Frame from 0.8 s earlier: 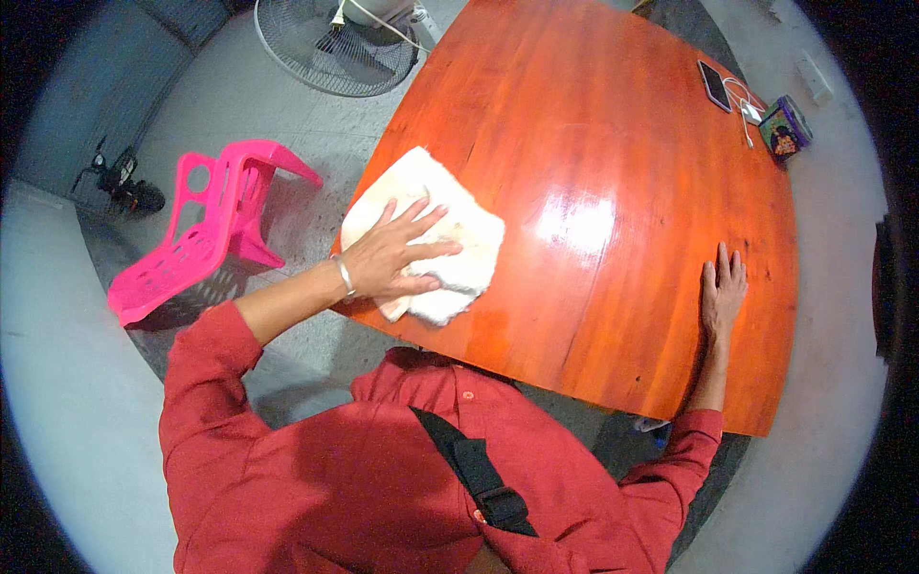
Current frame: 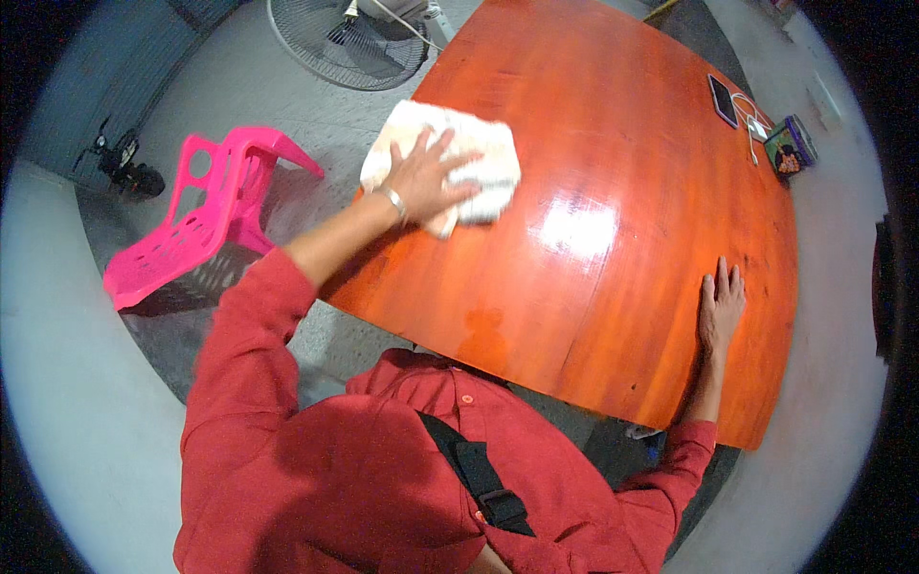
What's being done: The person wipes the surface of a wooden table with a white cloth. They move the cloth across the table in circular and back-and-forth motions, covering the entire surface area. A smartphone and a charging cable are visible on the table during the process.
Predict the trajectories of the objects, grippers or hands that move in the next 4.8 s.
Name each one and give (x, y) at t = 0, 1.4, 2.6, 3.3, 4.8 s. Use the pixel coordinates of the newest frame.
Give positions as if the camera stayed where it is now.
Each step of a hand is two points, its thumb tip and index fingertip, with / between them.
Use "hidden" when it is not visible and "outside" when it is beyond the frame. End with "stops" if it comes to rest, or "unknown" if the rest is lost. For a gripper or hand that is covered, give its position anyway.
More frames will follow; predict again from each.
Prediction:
white folded cloth: (441, 166) (503, 254) (425, 177) (417, 167) (491, 222)
left hand: (472, 196)/(476, 157) (510, 310)/(541, 276) (454, 210)/(460, 172) (443, 194)/(449, 155) (510, 271)/(528, 231)

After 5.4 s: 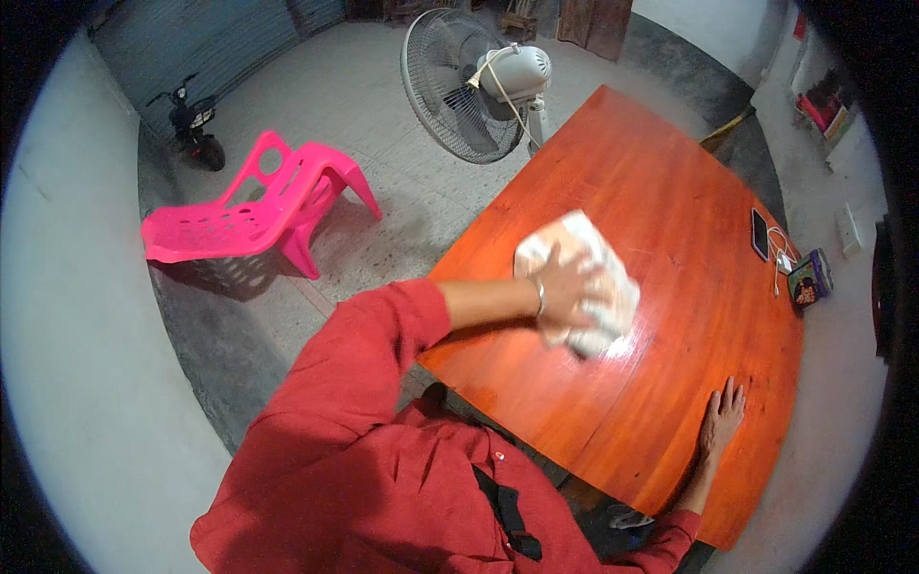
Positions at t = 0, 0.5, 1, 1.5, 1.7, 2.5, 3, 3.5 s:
white folded cloth: (577, 284) (546, 218) (486, 350) (596, 275) (605, 288) (683, 305) (703, 386) (562, 388)
left hand: (581, 329)/(601, 300) (569, 257)/(577, 229) (468, 398)/(509, 382) (605, 312)/(620, 285) (598, 275)/(614, 243) (532, 205)/(518, 174) (524, 202)/(510, 173) (522, 197)/(510, 170)
right hand: (717, 393)/(732, 380) (713, 397)/(729, 383) (713, 400)/(730, 387) (713, 396)/(730, 383) (701, 380)/(718, 367) (646, 295)/(653, 279) (673, 389)/(685, 368) (520, 403)/(542, 373)

